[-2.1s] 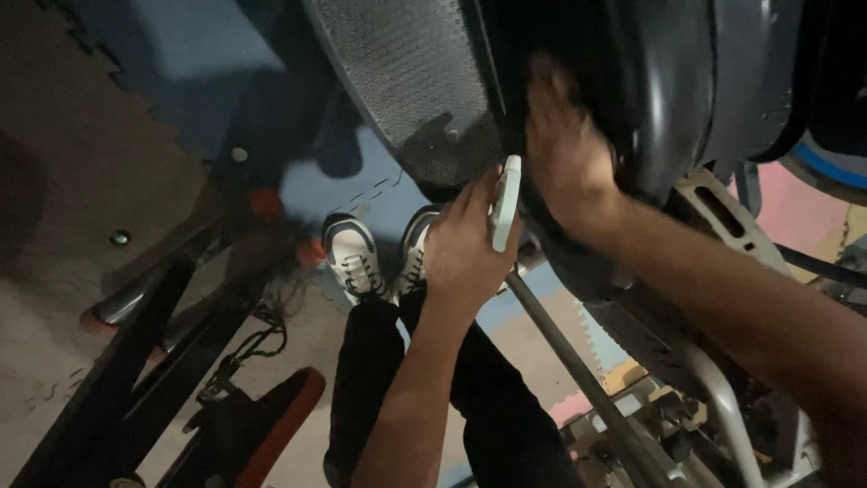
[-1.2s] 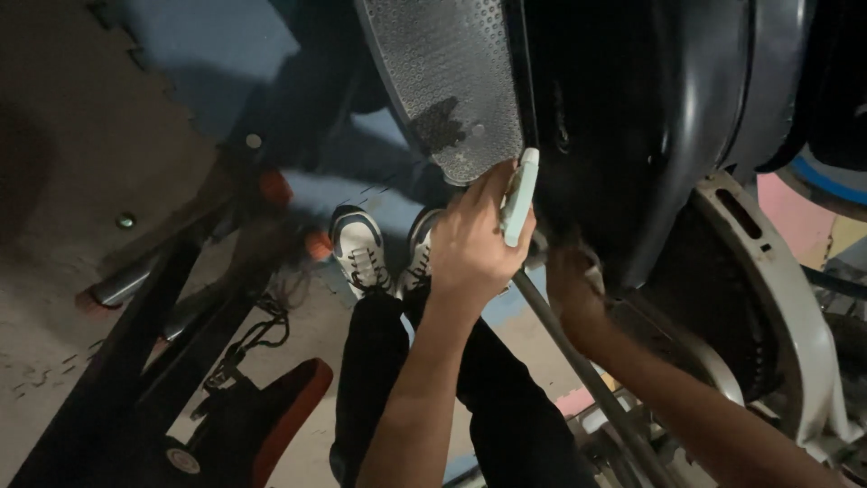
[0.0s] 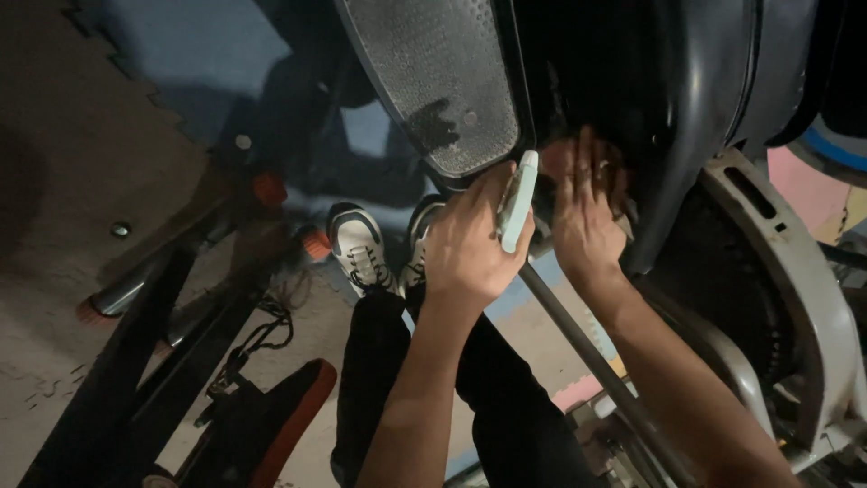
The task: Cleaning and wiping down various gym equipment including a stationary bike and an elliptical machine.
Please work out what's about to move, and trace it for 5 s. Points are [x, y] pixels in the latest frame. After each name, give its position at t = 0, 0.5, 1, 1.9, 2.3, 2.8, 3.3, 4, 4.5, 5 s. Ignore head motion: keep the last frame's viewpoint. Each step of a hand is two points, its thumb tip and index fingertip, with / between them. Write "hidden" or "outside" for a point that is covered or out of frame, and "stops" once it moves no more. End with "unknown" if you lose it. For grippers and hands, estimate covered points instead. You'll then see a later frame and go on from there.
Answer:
pale green spray bottle: [515, 210] [491, 211] [467, 242] [443, 197] [390, 186] [327, 178] [311, 177] [305, 170] [302, 164] [298, 152]
red and beige cleaning cloth: [583, 169] [529, 224] [504, 210] [503, 222] [476, 182] outside [365, 67] [342, 16] outside outside
grey textured elliptical pedal: [436, 68] [436, 68] [436, 68] [436, 68] [436, 68] [334, 4] outside outside outside outside
left hand: [526, 209]/[509, 163] [505, 209]/[492, 176] [484, 250]/[467, 235] [454, 190]/[440, 156] [405, 180]/[383, 151] [344, 172]/[297, 109] [320, 168]/[283, 109] [312, 162]/[281, 108] [308, 154]/[270, 96] [307, 141]/[265, 84]
right hand: [562, 202]/[575, 145] [525, 252]/[542, 195] [499, 223]/[519, 195] [502, 235]/[514, 210] [468, 191]/[488, 150] [337, 57]/outside [374, 139]/[323, 71] [353, 70]/outside [359, 22]/outside outside

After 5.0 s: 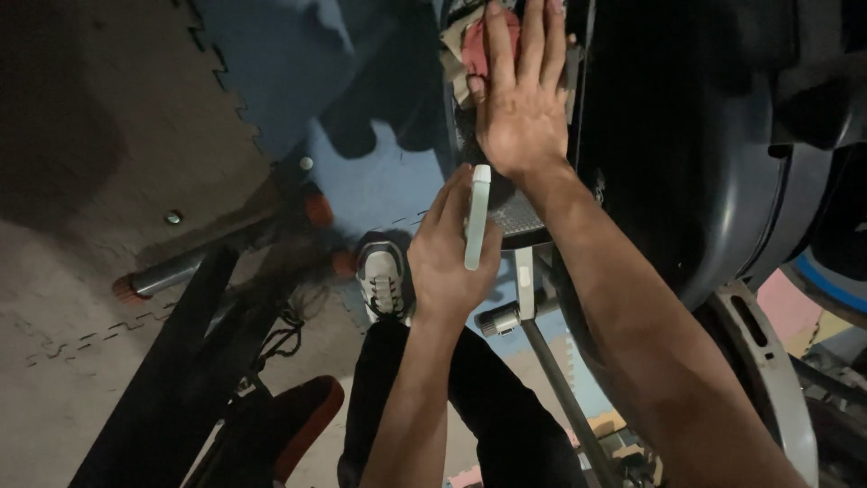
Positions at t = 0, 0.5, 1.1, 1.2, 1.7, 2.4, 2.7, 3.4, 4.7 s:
pale green spray bottle: [475, 225] [475, 217] [475, 215] [480, 215] [495, 234] [531, 253] [526, 253] [511, 247] [536, 243]
red and beige cleaning cloth: [501, 52] [480, 58] [470, 117] [474, 131] [488, 183] [503, 201] [521, 143] [527, 154] [601, 45]
grey textured elliptical pedal: [512, 115] [491, 122] [484, 160] [487, 172] [504, 231] [525, 242] [526, 257] stops
left hand: [487, 220]/[464, 169] [486, 212]/[465, 165] [482, 209]/[462, 164] [491, 212]/[465, 164] [509, 230]/[483, 185] [538, 260]/[524, 231] [532, 263]/[523, 230] [520, 251]/[504, 219] [546, 247]/[536, 191]
right hand: [485, 75]/[499, 14] [462, 81]/[471, 24] [477, 152]/[470, 98] [473, 158]/[466, 111] [501, 211]/[483, 176] [513, 234]/[505, 190] [520, 157]/[514, 124] [503, 177]/[509, 140] [579, 70]/[578, 46]

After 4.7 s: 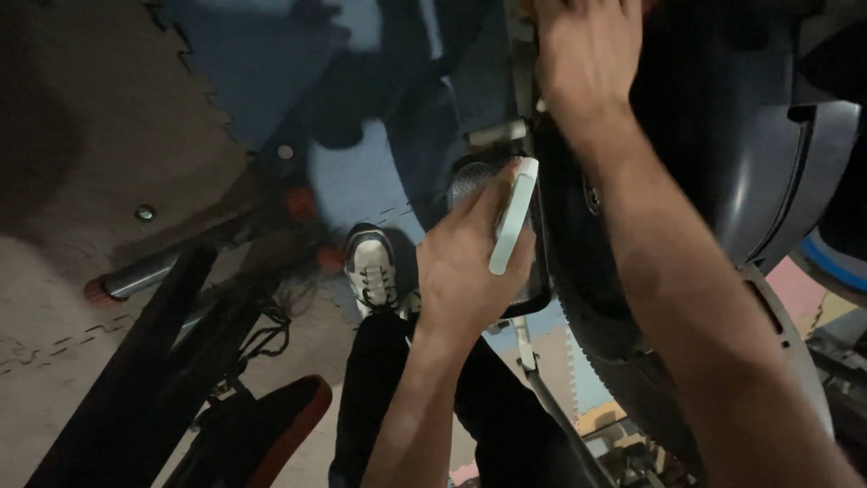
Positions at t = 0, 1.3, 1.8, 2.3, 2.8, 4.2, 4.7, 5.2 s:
pale green spray bottle: [511, 224] [507, 213] [500, 220] [500, 214] [515, 199] [503, 187] [484, 184] [485, 191]
red and beige cleaning cloth: [585, 5] [550, 13] [552, 13] [556, 12] outside outside [608, 12] [645, 33]
left hand: [521, 228]/[511, 167] [514, 223]/[503, 158] [509, 223]/[494, 158] [506, 205]/[489, 145] [562, 184]/[500, 152] [530, 188]/[507, 161] [496, 171]/[481, 151] [498, 181]/[487, 166]
right hand: [562, 35]/[560, 8] [535, 99]/[537, 72] [533, 80]/[538, 56] [593, 48]/[588, 20] [599, 6]/outside [599, 9]/outside unknown

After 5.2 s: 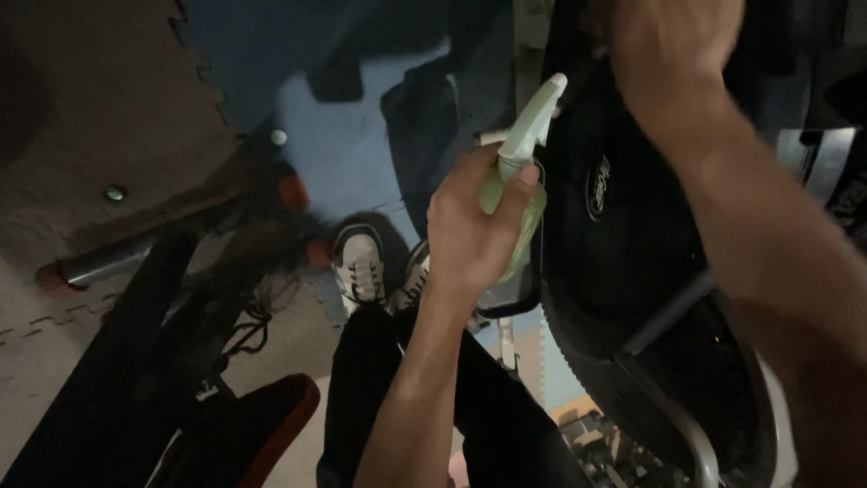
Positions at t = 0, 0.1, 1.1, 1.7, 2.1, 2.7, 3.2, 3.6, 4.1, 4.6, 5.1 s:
pale green spray bottle: [513, 176] [514, 176] [513, 195] [510, 187] [506, 191] [501, 196] [493, 195] [499, 198] [506, 192] [507, 198] [512, 198]
red and beige cleaning cloth: [658, 48] [666, 54] [575, 75] [584, 150] [568, 143] [569, 111] [581, 258] [583, 128] [594, 242] [618, 143] [602, 45]
left hand: [533, 165]/[515, 153] [537, 169]/[514, 155] [534, 194]/[508, 178] [529, 193]/[505, 174] [526, 195]/[502, 179] [517, 200]/[495, 182] [512, 200]/[492, 185] [518, 207]/[499, 184] [527, 205]/[499, 180] [530, 205]/[503, 181] [535, 206]/[510, 182]

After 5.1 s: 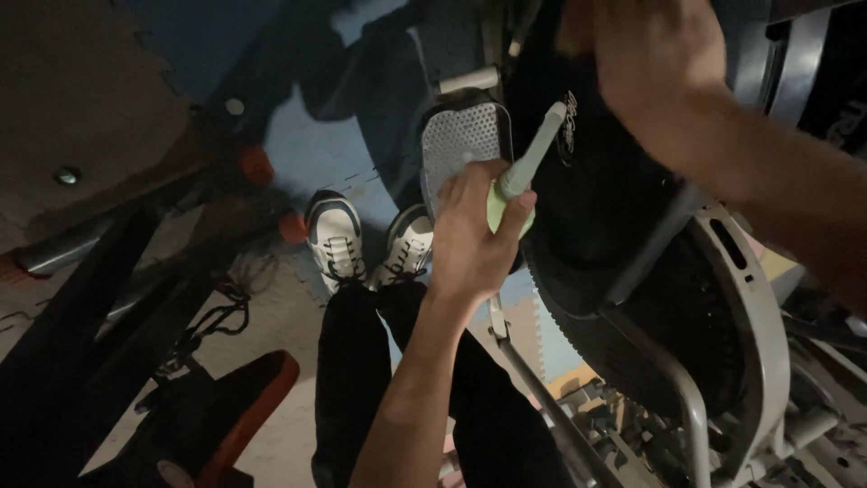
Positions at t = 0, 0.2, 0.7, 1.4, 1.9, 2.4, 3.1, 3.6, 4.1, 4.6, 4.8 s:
pale green spray bottle: [512, 188] [521, 183] [467, 142] outside outside outside outside outside [402, 98] [473, 201] [483, 231]
red and beige cleaning cloth: [596, 24] [626, 59] [527, 160] outside outside outside outside outside outside [490, 155] [511, 223]
left hand: [535, 195]/[508, 172] [543, 190]/[515, 165] [488, 144]/[454, 117] outside outside outside outside outside [414, 83]/[383, 60] [487, 186]/[469, 163] [498, 218]/[482, 200]
right hand: [639, 73]/[620, 26] [633, 112]/[635, 80] [558, 186]/[563, 146] outside outside outside outside outside outside [488, 200]/[487, 158] [511, 255]/[506, 218]

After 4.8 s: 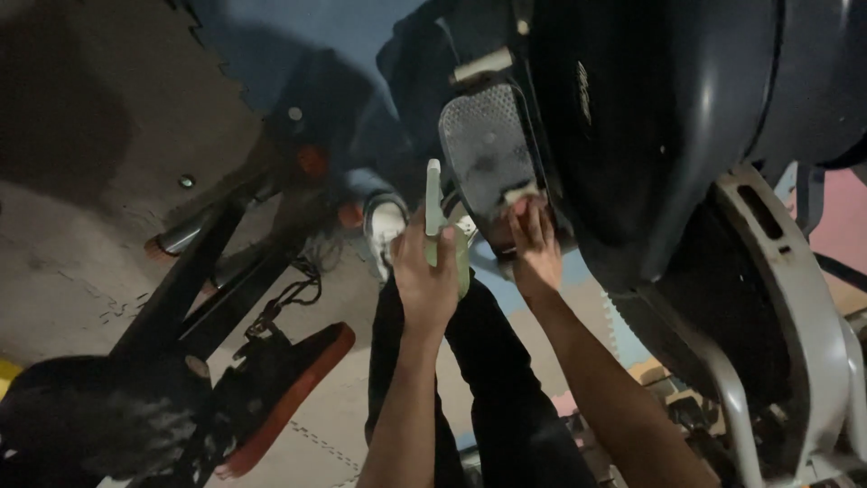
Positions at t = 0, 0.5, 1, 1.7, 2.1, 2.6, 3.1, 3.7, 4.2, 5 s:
pale green spray bottle: [439, 239] [457, 296] [454, 323] [470, 326] [477, 334] [479, 333] [487, 333] [489, 340] [495, 345] [494, 354]
red and beige cleaning cloth: [518, 214] [495, 181] [516, 238] [507, 246] [480, 218] [502, 234] [521, 250] [529, 236] [535, 235] [535, 263]
left hand: [447, 225]/[439, 207] [467, 290]/[454, 261] [467, 317]/[453, 290] [483, 334]/[465, 307] [487, 336]/[471, 309] [492, 332]/[477, 309] [498, 333]/[480, 309] [499, 342]/[483, 316] [507, 344]/[492, 323] [505, 355]/[489, 323]
right hand: [523, 248]/[509, 211] [501, 204]/[499, 174] [511, 262]/[499, 233] [494, 265]/[490, 237] [474, 244]/[478, 220] [506, 258]/[504, 236] [508, 266]/[506, 245] [526, 279]/[526, 249] [516, 265]/[514, 243] [530, 266]/[527, 257]

